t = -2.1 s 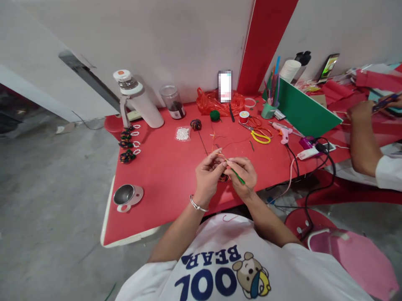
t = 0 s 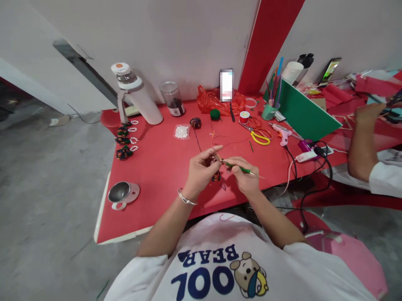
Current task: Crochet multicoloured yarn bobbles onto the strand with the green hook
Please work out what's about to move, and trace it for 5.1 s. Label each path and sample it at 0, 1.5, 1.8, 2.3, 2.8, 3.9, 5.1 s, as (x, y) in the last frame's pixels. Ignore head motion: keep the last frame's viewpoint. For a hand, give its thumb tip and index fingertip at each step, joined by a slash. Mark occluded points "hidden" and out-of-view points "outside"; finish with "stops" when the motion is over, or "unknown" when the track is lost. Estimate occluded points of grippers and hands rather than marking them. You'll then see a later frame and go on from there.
green crochet hook: (242, 170) (240, 170) (242, 163) (250, 157) (246, 162) (241, 168) (243, 171)
left hand: (224, 163)/(223, 149) (227, 162)/(223, 149) (230, 168)/(229, 157) (224, 168)/(225, 159) (221, 163)/(221, 157) (222, 164)/(223, 152) (218, 164)/(220, 152)
right hand: (235, 166)/(228, 162) (229, 169)/(226, 162) (238, 164)/(231, 159) (243, 160)/(236, 163) (236, 166)/(228, 163) (232, 166)/(225, 161) (235, 179)/(228, 169)

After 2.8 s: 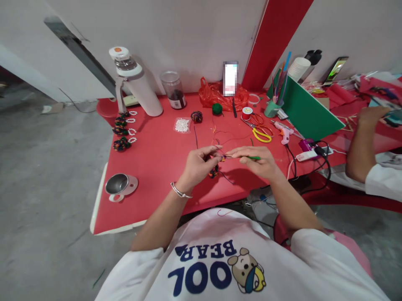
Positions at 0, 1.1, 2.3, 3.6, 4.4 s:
green crochet hook: (249, 158) (243, 164) (246, 167) (245, 168) (239, 166)
multicoloured crocheted bobble strand: (215, 169) (217, 168) (215, 167) (214, 171) (223, 166)
left hand: (223, 159)/(224, 152) (225, 160)/(225, 148) (220, 160)/(222, 148) (223, 159)/(224, 147) (228, 159)/(225, 143)
right hand: (238, 162)/(231, 159) (234, 162)/(227, 157) (237, 175)/(230, 164) (235, 172)/(232, 163) (229, 165)/(226, 159)

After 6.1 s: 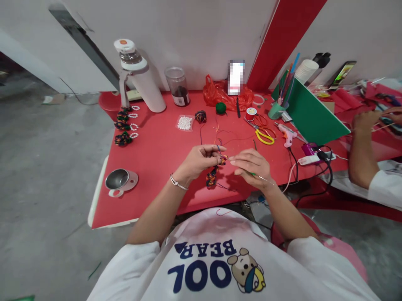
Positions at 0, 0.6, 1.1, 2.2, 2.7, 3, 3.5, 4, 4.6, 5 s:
green crochet hook: (249, 173) (246, 168) (242, 172) (238, 173) (248, 173) (251, 173) (255, 166) (242, 172) (253, 170) (257, 164)
multicoloured crocheted bobble strand: (213, 175) (216, 176) (218, 171) (222, 173) (211, 174) (208, 172) (211, 174) (220, 169) (212, 173) (214, 177)
left hand: (224, 163)/(226, 151) (228, 162)/(229, 152) (228, 159)/(227, 148) (232, 156)/(228, 142) (225, 163)/(226, 149) (223, 164)/(226, 151) (223, 167)/(229, 154) (231, 157)/(226, 142) (224, 165)/(227, 152) (223, 172)/(230, 162)
right hand: (233, 173)/(229, 165) (236, 168)/(230, 161) (237, 171)/(230, 166) (227, 174)/(227, 167) (233, 177)/(232, 166) (235, 177)/(232, 168) (245, 168)/(238, 165) (232, 169)/(230, 160) (239, 175)/(235, 166) (250, 167)/(241, 166)

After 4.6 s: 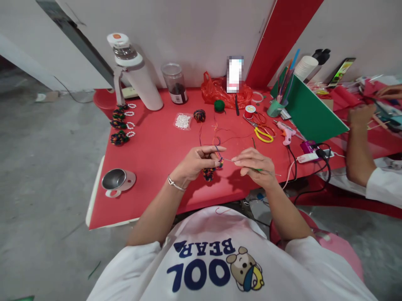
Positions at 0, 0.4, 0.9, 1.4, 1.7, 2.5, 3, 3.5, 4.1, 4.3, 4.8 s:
green crochet hook: (252, 169) (256, 163) (241, 170) (249, 156) (251, 153) (249, 169) (240, 167) (236, 175) (247, 173) (253, 173) (239, 173)
multicoloured crocheted bobble strand: (210, 172) (213, 177) (223, 164) (216, 167) (216, 162) (208, 168) (219, 168) (220, 169) (215, 173) (213, 173) (220, 162)
left hand: (223, 164)/(226, 150) (222, 172)/(229, 161) (233, 159)/(227, 142) (225, 162)/(225, 147) (222, 160)/(225, 147) (221, 162)/(222, 151) (227, 162)/(227, 148) (229, 158)/(226, 144) (224, 162)/(224, 150) (221, 166)/(224, 154) (229, 157)/(224, 141)
right hand: (238, 174)/(235, 165) (249, 166)/(241, 166) (234, 167)/(228, 159) (245, 157)/(237, 159) (242, 156)/(236, 161) (235, 171)/(229, 165) (231, 169)/(225, 161) (227, 172)/(226, 162) (235, 179)/(233, 168) (241, 178)/(236, 168) (229, 169)/(226, 160)

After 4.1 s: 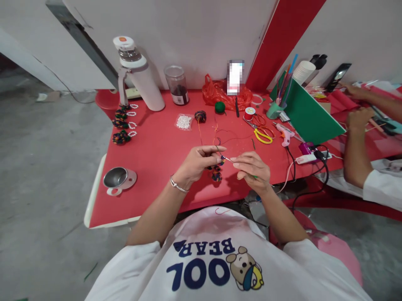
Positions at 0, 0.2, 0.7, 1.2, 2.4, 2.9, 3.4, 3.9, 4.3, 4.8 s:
green crochet hook: (247, 171) (253, 171) (239, 171) (246, 168) (221, 141) (222, 140) (226, 142) (227, 141) (225, 149) (224, 157)
multicoloured crocheted bobble strand: (216, 171) (213, 172) (221, 161) (213, 165) (213, 163) (213, 161) (214, 162) (213, 161) (212, 160) (212, 163)
left hand: (224, 161)/(225, 149) (221, 164)/(225, 153) (229, 156)/(225, 141) (220, 160)/(223, 148) (218, 152)/(212, 143) (212, 150)/(207, 138) (212, 155)/(209, 142) (210, 154)/(209, 142) (209, 151)/(205, 141) (212, 153)/(211, 140)
right hand: (235, 178)/(233, 166) (241, 176)/(236, 167) (230, 168)/(226, 159) (234, 172)/(231, 162) (215, 141)/(213, 144) (212, 142)/(214, 142) (215, 145)/(217, 146) (218, 144)/(218, 145) (214, 148)/(212, 148) (215, 160)/(210, 155)

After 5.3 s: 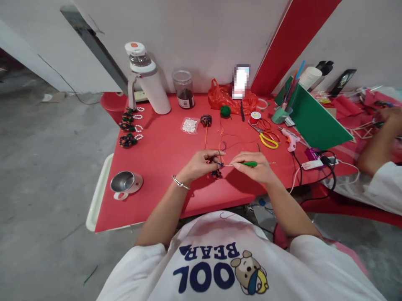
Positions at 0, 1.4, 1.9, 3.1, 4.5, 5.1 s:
green crochet hook: (247, 164) (242, 174) (245, 172) (249, 171) (249, 162) (244, 176)
left hand: (221, 168)/(225, 155) (228, 163)/(227, 151) (228, 163)/(227, 150) (228, 163)/(226, 150) (226, 165)/(224, 147) (229, 164)/(228, 148)
right hand: (234, 165)/(230, 166) (234, 174)/(229, 166) (239, 171)/(232, 166) (243, 171)/(237, 166) (239, 165)/(233, 165) (234, 177)/(230, 171)

